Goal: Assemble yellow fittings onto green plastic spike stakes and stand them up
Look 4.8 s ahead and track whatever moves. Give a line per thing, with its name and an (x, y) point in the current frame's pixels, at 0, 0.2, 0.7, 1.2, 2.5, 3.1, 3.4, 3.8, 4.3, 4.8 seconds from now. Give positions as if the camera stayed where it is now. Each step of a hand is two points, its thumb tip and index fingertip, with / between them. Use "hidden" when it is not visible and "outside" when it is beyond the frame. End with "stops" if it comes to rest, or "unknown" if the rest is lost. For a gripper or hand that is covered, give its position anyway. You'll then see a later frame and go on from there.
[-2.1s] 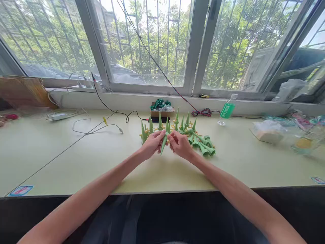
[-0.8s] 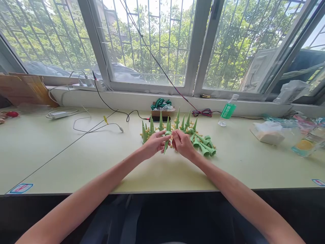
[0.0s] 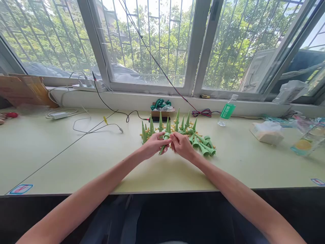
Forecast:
left hand: (174, 141)/(171, 136) (173, 141)/(171, 136) (175, 139)/(173, 135) (174, 138)/(176, 136) (175, 139)/(178, 133) (175, 140)/(176, 132) stops
right hand: (171, 135)/(173, 143) (170, 136)/(173, 144) (172, 133)/(174, 143) (171, 132)/(171, 139) (173, 132)/(173, 138) (173, 132)/(173, 139) (173, 132)/(172, 137) stops

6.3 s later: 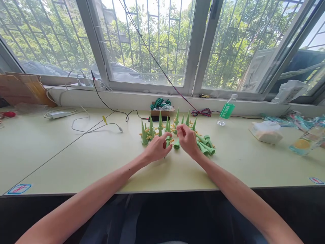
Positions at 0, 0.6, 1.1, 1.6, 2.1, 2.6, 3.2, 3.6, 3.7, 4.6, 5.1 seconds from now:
green plastic spike stake with yellow fitting: (168, 144) (166, 151) stops
left hand: (171, 145)/(173, 138) (174, 151)/(170, 145) (174, 151)/(170, 144) (175, 148)/(170, 141) (174, 142)/(170, 142) (168, 137)/(170, 139) (168, 139)/(167, 140) (167, 142)/(166, 145) stops
right hand: (178, 128)/(177, 133) (173, 145)/(170, 145) (173, 145)/(170, 145) (174, 134)/(172, 138) (172, 133)/(171, 137) (172, 133)/(170, 137) (173, 131)/(173, 136) (172, 136)/(172, 138) (172, 137)/(171, 140) (171, 140)/(174, 146) (172, 141)/(174, 146)

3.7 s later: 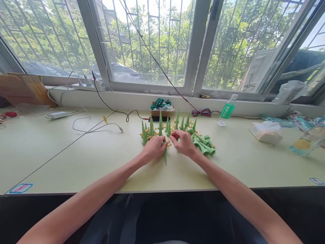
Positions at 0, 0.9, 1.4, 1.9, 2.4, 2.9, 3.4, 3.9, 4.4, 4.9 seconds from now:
right hand: (172, 137)/(171, 140) (172, 140)/(174, 146) (172, 141)/(174, 146) (172, 142)/(174, 147) (171, 142)/(174, 147) (171, 142)/(173, 147) stops

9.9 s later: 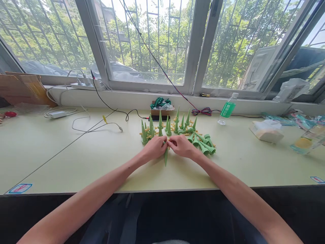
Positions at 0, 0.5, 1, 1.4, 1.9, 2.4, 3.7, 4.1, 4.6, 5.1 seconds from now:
green plastic spike stake with yellow fitting: (166, 152) (166, 152) (168, 149) (168, 148) stops
left hand: (165, 143)/(165, 148) (166, 142)/(165, 148) (168, 139)/(164, 145) (168, 138)/(165, 142) stops
right hand: (169, 142)/(173, 148) (169, 142)/(173, 148) (168, 138)/(173, 146) (167, 138)/(172, 144) (168, 134)/(174, 142) (169, 138)/(170, 140) (170, 135)/(174, 143) (170, 137)/(171, 138) (169, 137)/(171, 140) (170, 135)/(175, 143)

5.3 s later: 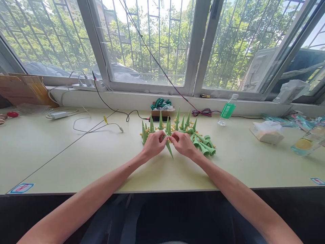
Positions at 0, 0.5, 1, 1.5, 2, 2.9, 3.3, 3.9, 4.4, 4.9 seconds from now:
green plastic spike stake with yellow fitting: (169, 146) (169, 146) (169, 146) (169, 147) (169, 146) (168, 146) (167, 145) (167, 142) (169, 139) (171, 138)
left hand: (168, 137)/(165, 140) (171, 140)/(167, 140) (172, 142)/(167, 139) (172, 143)/(168, 139) (172, 143)/(168, 138) (173, 142)/(169, 138) (173, 141)/(170, 136) (172, 142)/(170, 134) (170, 137)/(172, 130) (170, 140)/(173, 127)
right hand: (170, 137)/(172, 142) (171, 136)/(175, 142) (170, 138)/(172, 142) (171, 137)/(175, 144) (171, 135)/(178, 144) (171, 135)/(178, 146) (170, 134)/(178, 145) (171, 133)/(178, 145) (174, 129)/(179, 142) (180, 126)/(183, 141)

